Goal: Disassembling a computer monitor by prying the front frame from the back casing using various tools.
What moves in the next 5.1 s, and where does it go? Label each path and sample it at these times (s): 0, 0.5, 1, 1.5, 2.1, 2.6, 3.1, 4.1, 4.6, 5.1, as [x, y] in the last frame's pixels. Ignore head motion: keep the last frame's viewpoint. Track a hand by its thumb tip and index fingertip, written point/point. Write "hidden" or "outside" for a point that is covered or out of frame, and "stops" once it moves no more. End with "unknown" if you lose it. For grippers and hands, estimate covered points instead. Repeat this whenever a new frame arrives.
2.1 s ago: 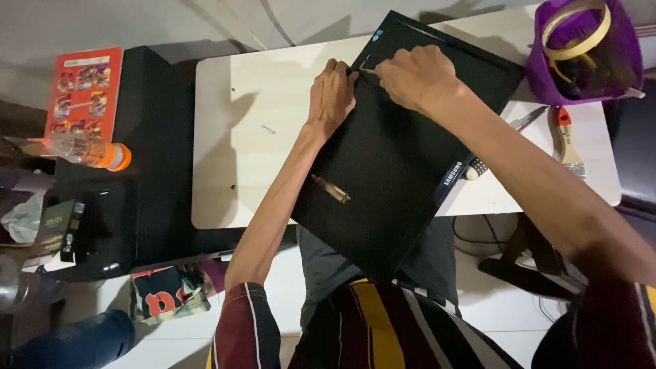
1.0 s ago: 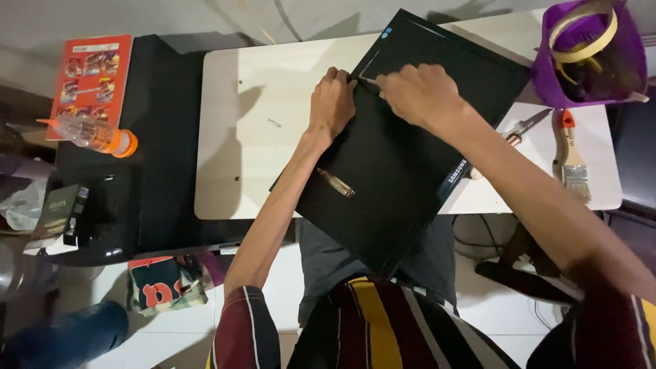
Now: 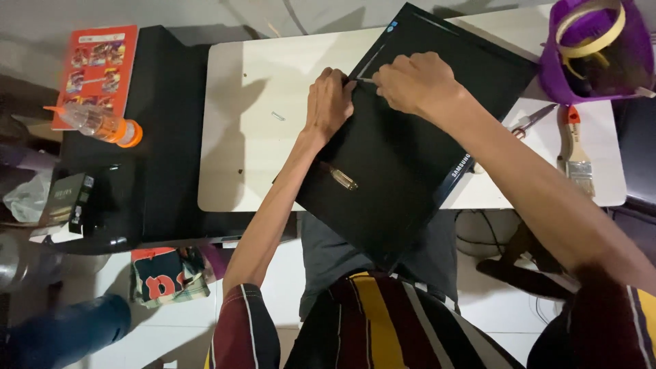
large amber-handled screwdriver: [370, 81] [366, 99] [361, 96] [362, 98] [356, 107] [354, 101] [356, 108] stops
left hand: [352, 81]/[345, 84] [347, 91]/[340, 86] [344, 93]/[340, 92] [344, 93]/[339, 91] [339, 100]/[336, 96] [337, 98]/[336, 94] [336, 104]/[331, 102] stops
right hand: [382, 88]/[395, 90] [377, 115]/[373, 102] [370, 109]/[387, 112] [375, 114]/[374, 104] [366, 128]/[367, 116] [367, 110]/[374, 110] [371, 125]/[367, 114] [364, 119]/[361, 107] [366, 126]/[361, 114] [356, 129]/[361, 117]

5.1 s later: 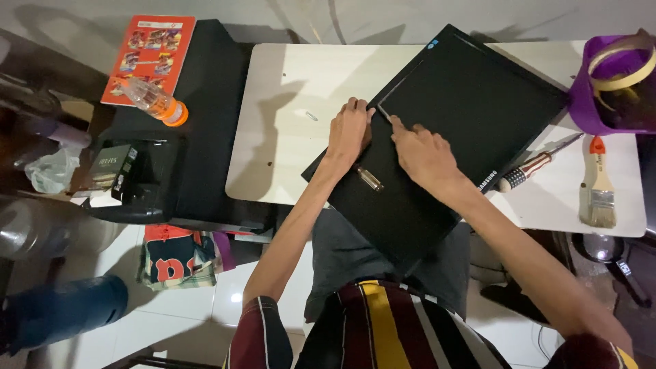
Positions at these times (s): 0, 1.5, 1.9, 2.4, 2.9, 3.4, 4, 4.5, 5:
large amber-handled screwdriver: [388, 117] [388, 119] [384, 121] [384, 121] [388, 129] [377, 132] stops
left hand: [372, 110]/[364, 112] [363, 119]/[360, 117] [364, 118]/[360, 117] [365, 119]/[360, 115] [360, 123]/[354, 120] [358, 128]/[355, 120] [357, 125]/[355, 122] [357, 127]/[355, 125] [354, 130]/[348, 127]
right hand: [391, 137]/[396, 127] [402, 135]/[395, 124] [403, 141]/[387, 123] [395, 134]/[391, 124] [402, 142]/[396, 134] [391, 147]/[386, 136] [393, 150]/[379, 132] [383, 142]/[378, 131] [382, 153]/[379, 139]

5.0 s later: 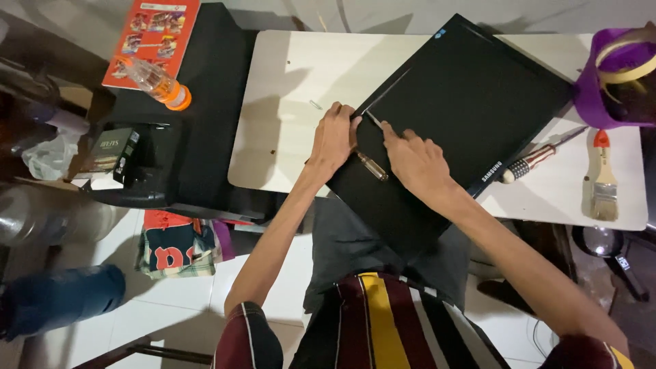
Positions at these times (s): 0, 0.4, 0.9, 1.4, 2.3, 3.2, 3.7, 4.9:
right hand: [387, 142]/[385, 129] [394, 136]/[392, 132] [402, 146]/[402, 138] [398, 148]/[397, 138] [388, 145]/[379, 128] [383, 141]/[385, 130] [381, 146]/[388, 139] [394, 149]/[389, 143]

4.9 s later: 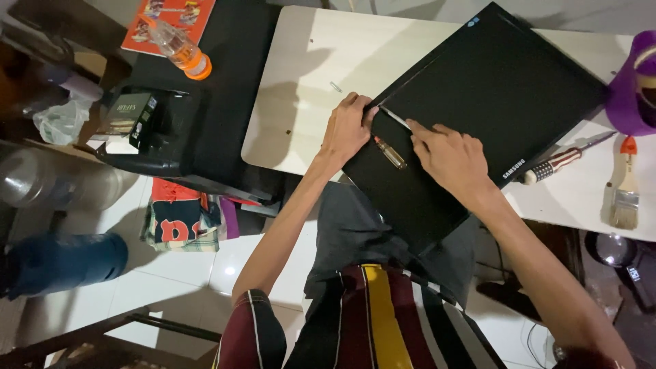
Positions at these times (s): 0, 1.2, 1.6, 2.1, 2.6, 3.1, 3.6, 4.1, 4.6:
right hand: [416, 139]/[411, 132] [402, 137]/[398, 127] [404, 143]/[406, 134] [403, 138]/[400, 126] [401, 141]/[401, 130] [399, 132]/[399, 125] [409, 141]/[398, 122] [401, 125]/[405, 134] [400, 131]/[395, 122]

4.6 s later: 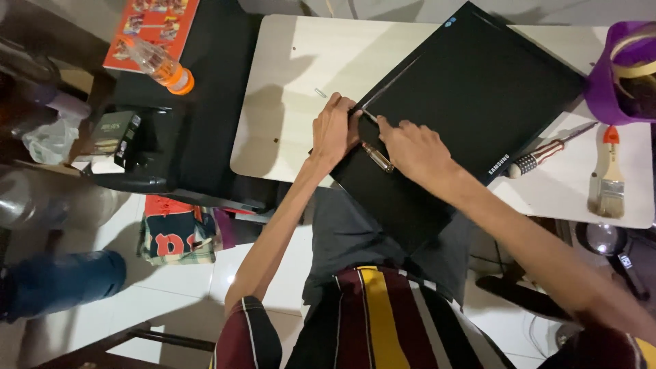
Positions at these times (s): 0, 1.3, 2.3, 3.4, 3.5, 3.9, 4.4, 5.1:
large amber-handled screwdriver: [374, 119] [378, 120] [381, 120] [381, 122] [378, 118] [377, 117] [377, 122] [379, 140]
left hand: [361, 113]/[357, 109] [358, 113]/[353, 110] [359, 111]/[354, 109] [358, 112]/[355, 108] [359, 110]/[356, 107] [354, 118]/[350, 107] [345, 107]/[350, 106] [346, 101]/[346, 99]
right hand: [384, 133]/[380, 124] [380, 131]/[381, 127] [380, 128]/[381, 121] [390, 131]/[384, 119] [389, 129]/[383, 115] [387, 133]/[383, 121] [386, 136]/[386, 126] [369, 157]/[374, 150]

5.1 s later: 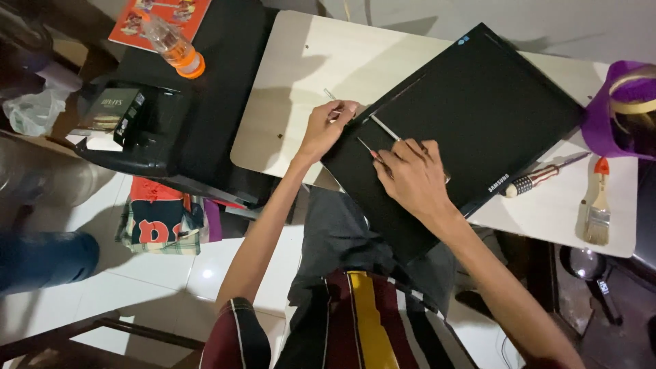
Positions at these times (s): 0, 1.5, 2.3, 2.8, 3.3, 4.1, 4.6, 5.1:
large amber-handled screwdriver: [395, 136] [395, 136] [392, 134] [396, 137] [407, 154] stops
small screwdriver with red collar: [376, 156] [406, 121] [431, 91] [431, 91] [431, 91] [437, 98] [442, 111] [443, 101]
left hand: [357, 104]/[355, 102] [359, 114]/[358, 106] [358, 124]/[356, 115] [357, 125]/[356, 115] [361, 123]/[361, 111] [364, 121]/[363, 108] [391, 102]/[388, 90] [389, 100]/[387, 94]
right hand: [375, 162]/[380, 155] [402, 125]/[409, 110] [397, 153]/[392, 140] [397, 142]/[401, 126] [395, 136]/[398, 130] [423, 114]/[428, 108] [421, 120]/[426, 118] [420, 112]/[425, 107]

